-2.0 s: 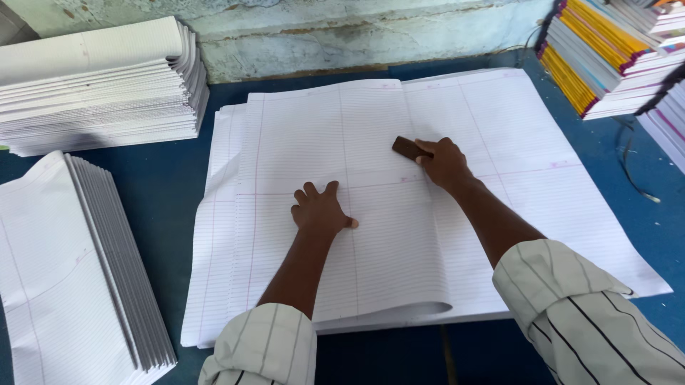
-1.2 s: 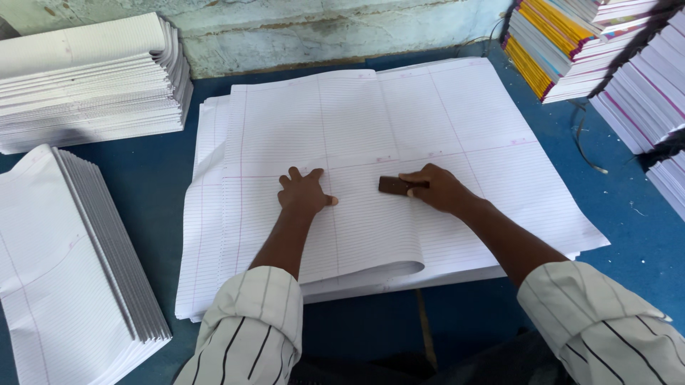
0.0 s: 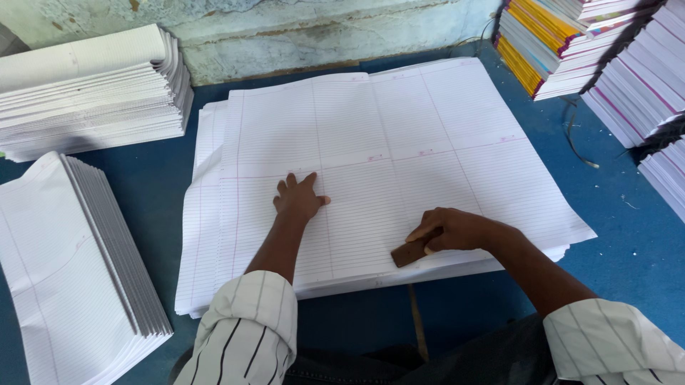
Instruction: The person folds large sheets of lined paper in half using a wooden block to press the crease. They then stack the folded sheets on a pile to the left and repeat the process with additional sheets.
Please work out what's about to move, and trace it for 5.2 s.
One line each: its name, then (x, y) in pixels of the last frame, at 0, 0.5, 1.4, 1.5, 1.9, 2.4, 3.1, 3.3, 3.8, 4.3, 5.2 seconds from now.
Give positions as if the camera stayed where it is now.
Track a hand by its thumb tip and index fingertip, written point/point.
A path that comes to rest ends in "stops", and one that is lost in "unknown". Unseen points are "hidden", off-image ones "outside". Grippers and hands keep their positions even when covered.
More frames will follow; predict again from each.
flat brown wooden block: (421, 247) (446, 190) (496, 188) (483, 182) stops
large lined paper sheet: (316, 174) (314, 174) (315, 174) (315, 174) (316, 176) (342, 170) (365, 170) (355, 169) (333, 168) stops
left hand: (329, 200)/(312, 174) (329, 200)/(311, 175) (254, 210)/(241, 203) (239, 214)/(218, 204) (226, 212)/(217, 206) (257, 206)/(248, 202) (286, 206)/(281, 197) (285, 207)/(282, 198) (292, 204)/(299, 201) (312, 196)/(309, 204) (302, 199)/(293, 205)
right hand: (427, 252)/(409, 243) (447, 191)/(438, 176) (443, 182)/(444, 166) (425, 185)/(428, 168) (391, 190)/(409, 178) (416, 174)/(421, 171) (405, 179)/(419, 177) (386, 181)/(399, 183) (334, 197)/(341, 202) (306, 204)/(314, 217) (350, 180)/(360, 154)

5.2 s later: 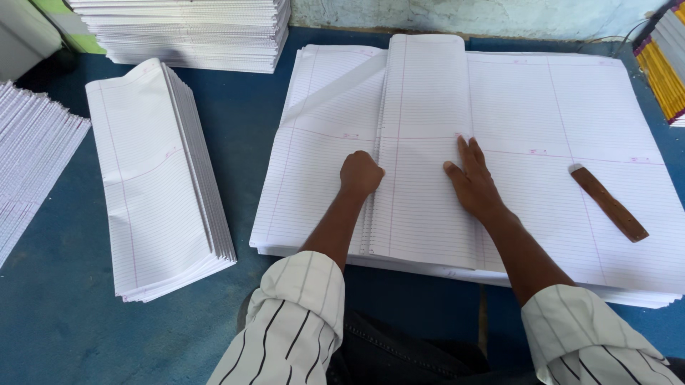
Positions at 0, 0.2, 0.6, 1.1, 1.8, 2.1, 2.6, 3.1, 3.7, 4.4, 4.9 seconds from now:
flat brown wooden block: (609, 203) (609, 203) (609, 203) (609, 203) (609, 203) (609, 203) (609, 203) (609, 203) (594, 200) (595, 204) (529, 160)
left hand: (380, 170)/(370, 175) (379, 171)/(369, 175) (382, 175)/(368, 175) (379, 175)/(368, 172) (374, 173)/(369, 172) (371, 174)/(367, 174) (379, 166)/(378, 165) (401, 190)/(387, 163) (400, 188)/(396, 140) (397, 186)/(394, 147) (406, 187)/(397, 142)
right hand: (448, 164)/(462, 139) (445, 163)/(467, 138) (447, 163)/(466, 140) (444, 165)/(464, 141) (436, 170)/(459, 143) (435, 172)/(455, 144) (430, 174)/(450, 147) (439, 168)/(453, 151) (572, 187)/(581, 180) (592, 212)/(608, 203) (532, 169)/(529, 159)

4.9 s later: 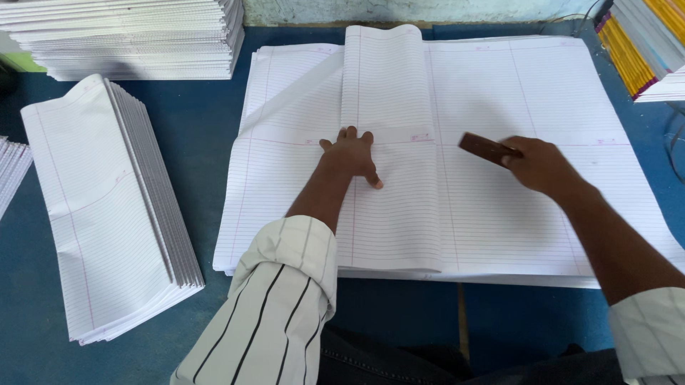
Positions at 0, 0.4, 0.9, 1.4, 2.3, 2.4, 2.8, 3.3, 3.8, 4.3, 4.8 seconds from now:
flat brown wooden block: (499, 153) (442, 149) (443, 157) (437, 126) (428, 75) (427, 72) (426, 55) (423, 44) (429, 62) (431, 93) (432, 113)
right hand: (505, 160)/(501, 149) (440, 157)/(437, 137) (443, 168)/(440, 148) (439, 138)/(434, 119) (430, 90)/(430, 75) (429, 87)/(430, 72) (430, 70)/(431, 56) (428, 59)/(432, 45) (432, 78)/(435, 64) (432, 106)/(435, 92) (432, 125)/(432, 109)

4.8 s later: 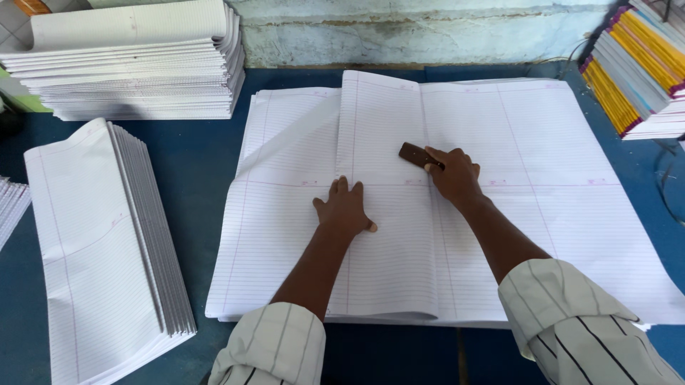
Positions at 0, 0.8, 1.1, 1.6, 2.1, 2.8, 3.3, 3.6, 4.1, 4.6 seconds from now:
flat brown wooden block: (427, 160) (439, 221) (449, 246) (458, 284) (463, 312) (470, 330) (524, 283) (598, 254) outside outside
left hand: (376, 232)/(358, 183) (374, 232)/(347, 187) (377, 234)/(346, 194) (375, 231)/(347, 218) (372, 230)/(338, 213) stops
right hand: (427, 167)/(427, 151) (434, 216)/(430, 197) (442, 236)/(437, 215) (451, 268)/(442, 245) (461, 292)/(441, 270) (466, 310)/(444, 292) (505, 263)/(494, 239) (576, 239)/(571, 213) (684, 259)/outside (684, 302)/(683, 297)

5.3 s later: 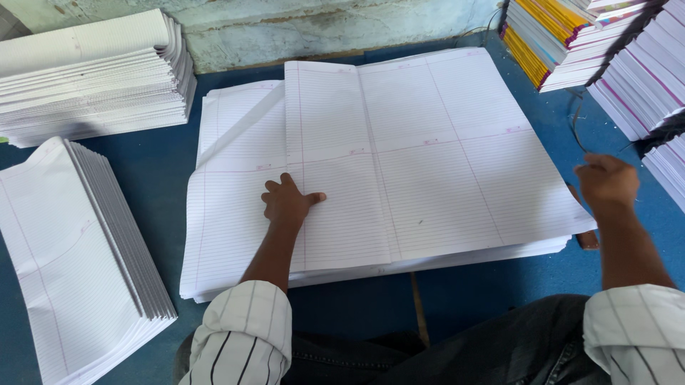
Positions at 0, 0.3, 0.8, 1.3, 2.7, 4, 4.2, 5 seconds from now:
large lined paper sheet: (331, 164) (331, 164) (332, 165) (330, 163) (330, 163) (96, 174) (48, 192) (38, 251)
left hand: (327, 197)/(291, 185) (326, 198)/(290, 186) (327, 199)/(288, 187) (325, 198)/(291, 194) (307, 206)/(301, 205) (80, 240)/(76, 246) (41, 261)/(34, 264) (38, 311)/(33, 312)
right hand: (579, 172)/(587, 161) (534, 157)/(539, 147) (437, 184)/(438, 171) (373, 207)/(386, 195) (360, 207)/(370, 196) (157, 228)/(171, 192) (129, 243)/(140, 218) (107, 284)/(121, 254)

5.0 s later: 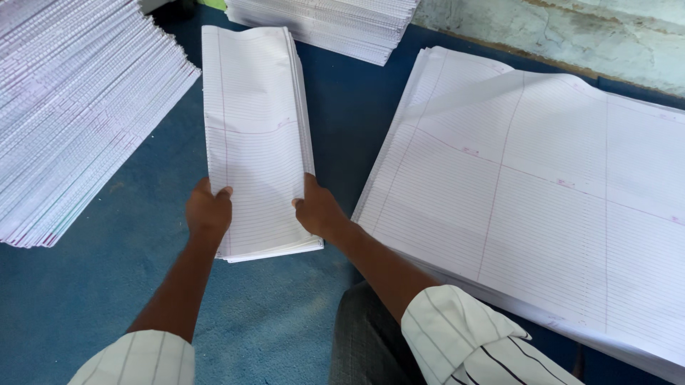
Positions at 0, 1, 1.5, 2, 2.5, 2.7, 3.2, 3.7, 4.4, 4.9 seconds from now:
large lined paper sheet: (255, 139) (256, 138) (258, 138) (257, 139) (259, 139) (259, 139) (261, 139) (263, 145) (258, 145) (265, 151)
left hand: (229, 188)/(221, 185) (234, 190)/(221, 182) (232, 191)/(214, 184) (227, 196)/(221, 183) (232, 200)/(222, 183) (233, 202)/(219, 182) (293, 176)/(282, 145) (301, 183)/(293, 145) (312, 159)/(316, 123) (427, 197)/(429, 184)
right hand: (294, 198)/(308, 176) (291, 206)/(308, 182) (292, 208)/(315, 179) (292, 207)/(313, 179) (295, 211)/(316, 182) (296, 212)/(319, 184) (298, 216)/(322, 187) (298, 221)/(321, 191) (342, 169)/(350, 160) (457, 210)/(465, 195)

